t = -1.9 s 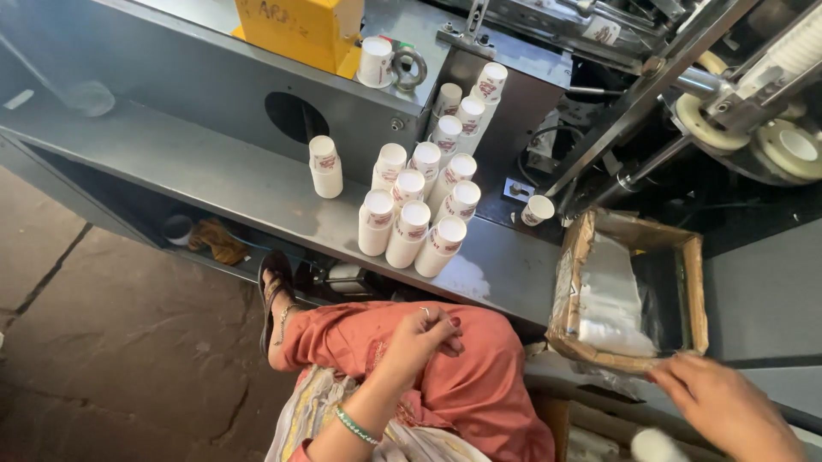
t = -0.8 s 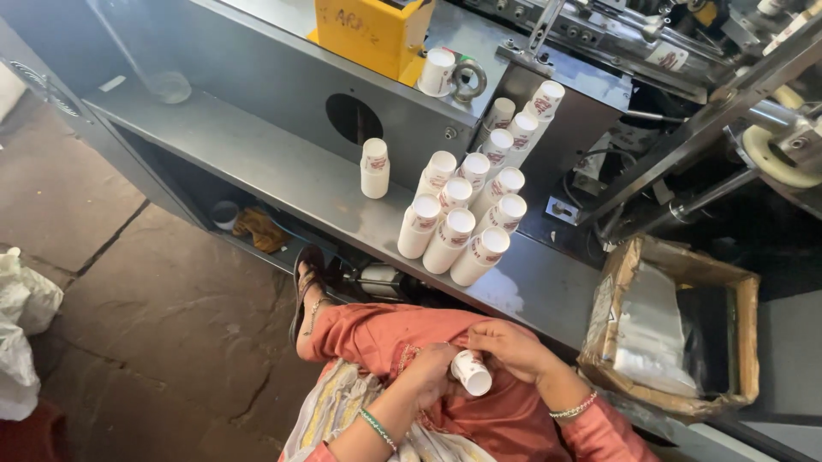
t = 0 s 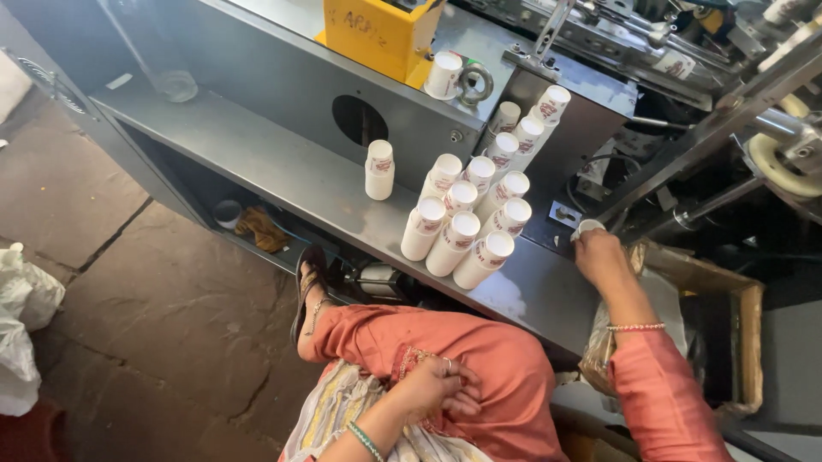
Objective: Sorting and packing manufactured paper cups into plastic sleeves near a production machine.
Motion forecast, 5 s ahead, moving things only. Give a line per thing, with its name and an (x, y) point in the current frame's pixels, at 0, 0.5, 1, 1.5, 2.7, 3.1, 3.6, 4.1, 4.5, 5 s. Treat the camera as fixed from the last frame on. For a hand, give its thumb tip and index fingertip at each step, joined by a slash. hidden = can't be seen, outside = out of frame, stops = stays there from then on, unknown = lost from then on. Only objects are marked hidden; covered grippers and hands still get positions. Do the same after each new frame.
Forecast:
stack of paper cups: (507, 219) (507, 219) (507, 219) (507, 219) (515, 286) stops
clear plastic sleeve: hidden hidden hidden hidden hidden hidden (638, 337) (569, 344) (534, 375) (526, 383)
left hand: (460, 385)/(474, 384) (465, 375)/(476, 387) (596, 377)/(619, 401) (517, 291)/(523, 300) unknown
right hand: (574, 239)/(580, 240) (590, 259)/(594, 255) (594, 264)/(598, 261) (561, 238)/(565, 230) (546, 289)/(542, 270) (557, 291)/(560, 276) (638, 312)/(640, 308) (587, 373)/(564, 358) (569, 358)/(567, 349) (526, 350)/(513, 337)

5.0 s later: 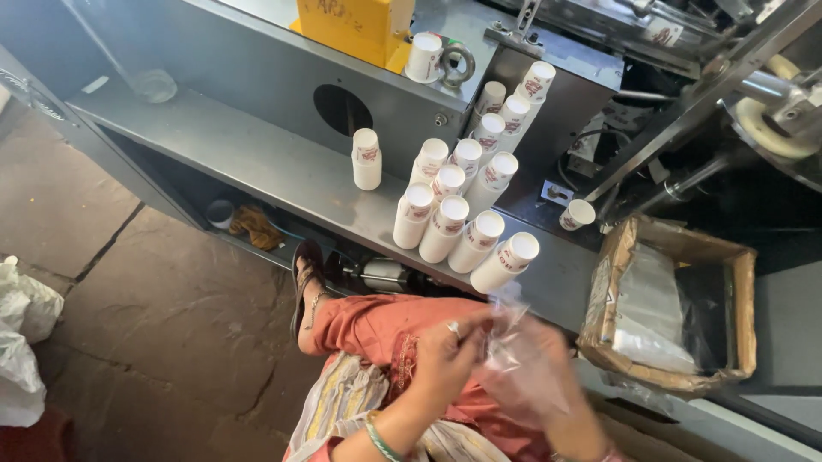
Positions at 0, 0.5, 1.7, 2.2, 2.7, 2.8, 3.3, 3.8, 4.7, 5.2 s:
stack of paper cups: (505, 263) (505, 263) (504, 345) (503, 398) (688, 451) hidden hidden hidden hidden hidden
clear plastic sleeve: (520, 359) (504, 366) (504, 348) (510, 388) (689, 448) hidden hidden hidden hidden hidden
stack of paper cups: (492, 182) (492, 182) (492, 182) (492, 182) (492, 182) (492, 182) (492, 182) (492, 182) (490, 181) (506, 261)
clear plastic sleeve: hidden hidden hidden hidden hidden hidden (645, 307) (529, 364) (471, 397) (509, 393)
left hand: (478, 330)/(486, 315) (471, 318)/(475, 328) (480, 299)/(481, 295) (530, 382)/(533, 348) (490, 319)/(491, 323) (488, 316)/(490, 321) (483, 328)/(483, 336) (522, 363)/(523, 340) (486, 346)/(482, 342) (495, 357)/(500, 351)
right hand: (519, 328)/(506, 316) (523, 324)/(516, 326) (508, 287)/(506, 283) (557, 315)/(560, 311) (675, 404)/(688, 400) (692, 362)/(690, 351) (649, 290)/(650, 286) (529, 375)/(518, 359) (490, 183)/(503, 161) (518, 267)/(534, 247)

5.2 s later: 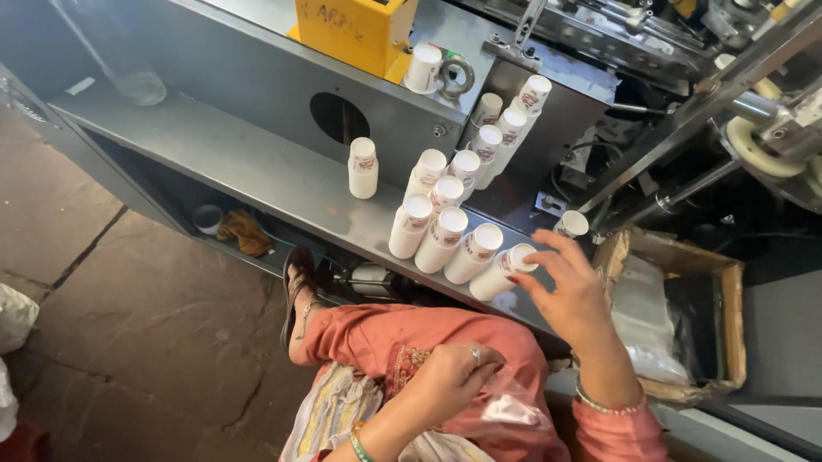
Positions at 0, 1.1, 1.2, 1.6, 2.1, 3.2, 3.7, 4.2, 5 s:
stack of paper cups: (503, 272) (505, 273) (505, 273) (504, 287) (506, 378) hidden hidden hidden hidden
clear plastic sleeve: (507, 404) (532, 389) (548, 369) (544, 278) (506, 372) hidden hidden hidden hidden
stack of paper cups: (474, 253) (474, 253) (474, 253) (474, 253) (474, 253) (477, 231) (480, 214) stops
long stack of paper cups: hidden hidden hidden hidden hidden outside outside outside (522, 259)
left hand: (493, 369)/(497, 362) (509, 363)/(508, 361) (508, 326)/(513, 324) (482, 284)/(483, 286) (492, 302)/(494, 295) (497, 276)/(488, 277) (498, 273)/(492, 273) (493, 267)/(490, 267) (463, 311)/(446, 287)
right hand: (516, 278)/(532, 259) (507, 325)/(509, 329) (531, 304)/(530, 308) (522, 264)/(513, 260) (512, 317)/(510, 315) outside outside unknown

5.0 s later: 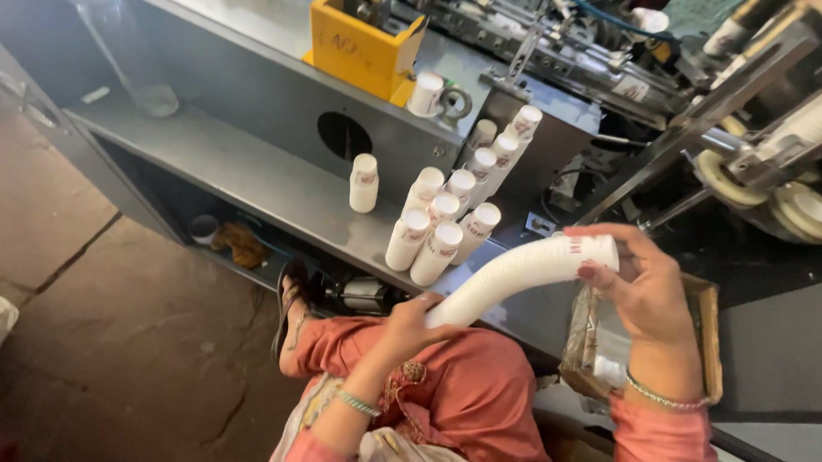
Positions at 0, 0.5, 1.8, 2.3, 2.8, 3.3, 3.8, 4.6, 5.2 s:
long stack of paper cups: (516, 269) (498, 271) (475, 233) stops
short stack of paper cups: (363, 184) (363, 184) (363, 184) (360, 201) (487, 341) (520, 274) (518, 274) (576, 132) (560, 132)
tall stack of paper cups: (520, 131) (520, 131) (520, 131) (520, 131) (520, 131) (520, 131) (520, 131) (520, 131) (527, 181)
stack of paper cups: hidden hidden (483, 290) (505, 246) stops
left hand: (457, 321)/(441, 298) (452, 308)/(444, 297) (365, 236)/(356, 242) (367, 227)/(347, 209) (473, 368)/(468, 334) (454, 293)/(452, 294) (489, 301)/(477, 319) (489, 286)/(472, 290) (481, 284)/(470, 286)
right hand: (576, 272)/(578, 240) (487, 295)/(494, 259) (477, 314)/(496, 295) (500, 331)/(512, 307) (475, 360)/(485, 316) (502, 298)/(509, 259) (499, 300)/(503, 264) (548, 149)/(574, 126) (539, 155)/(566, 129)

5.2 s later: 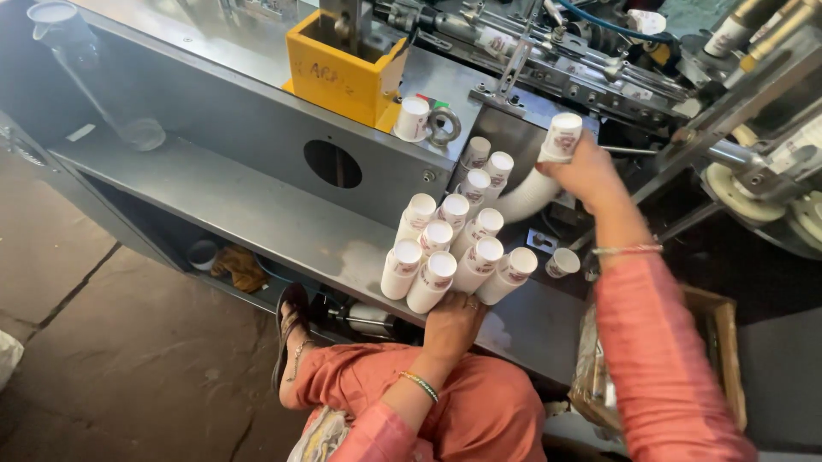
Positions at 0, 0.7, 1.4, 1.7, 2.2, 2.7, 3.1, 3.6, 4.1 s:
short stack of paper cups: (559, 141) (579, 329) (502, 277) (497, 277) (559, 295) (494, 316) (486, 316) stops
tall stack of paper cups: (527, 195) (528, 337) (465, 297) (464, 294) (457, 296) stops
left hand: (485, 304)/(474, 306) (519, 360)/(512, 328) (446, 322)/(438, 330) (454, 314)/(447, 331) (447, 321)/(439, 347) (437, 340)/(431, 359) (385, 341)/(386, 354) (364, 361)/(367, 367) (346, 426)/(374, 416)
right hand: (538, 167)/(566, 138) (554, 363)/(554, 307) (475, 312)/(481, 270) (474, 313)/(478, 272) (511, 316)/(526, 271) (489, 343)/(495, 317) (780, 194)/(783, 187) outside outside

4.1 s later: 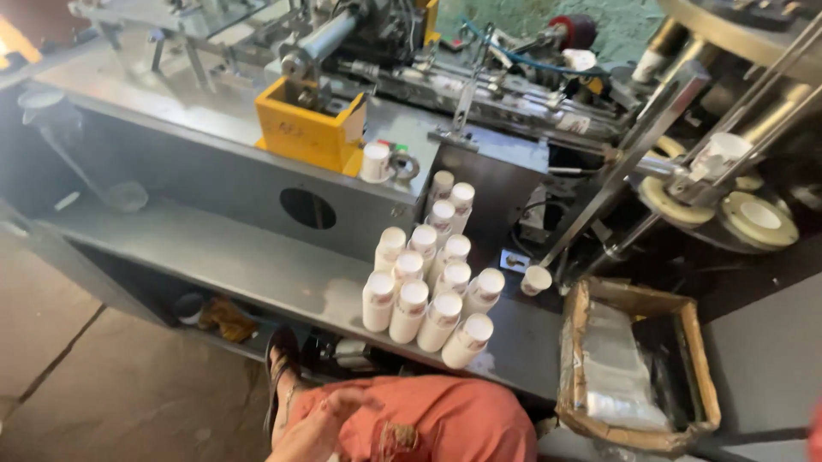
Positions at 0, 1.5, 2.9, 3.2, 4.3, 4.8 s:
long stack of paper cups: hidden (513, 301) (554, 339) (531, 338) (446, 307) (450, 295)
left hand: (338, 449)/(365, 437) (429, 337)/(433, 345) (463, 348)/(440, 354) (487, 345)/(469, 349) (435, 329)/(434, 347) (438, 326)/(440, 351)
right hand: (745, 259)/(758, 215) (480, 338)/(484, 300) (508, 366)/(521, 339) (504, 371)/(524, 342) (456, 320)/(466, 290) (458, 311)/(469, 277)

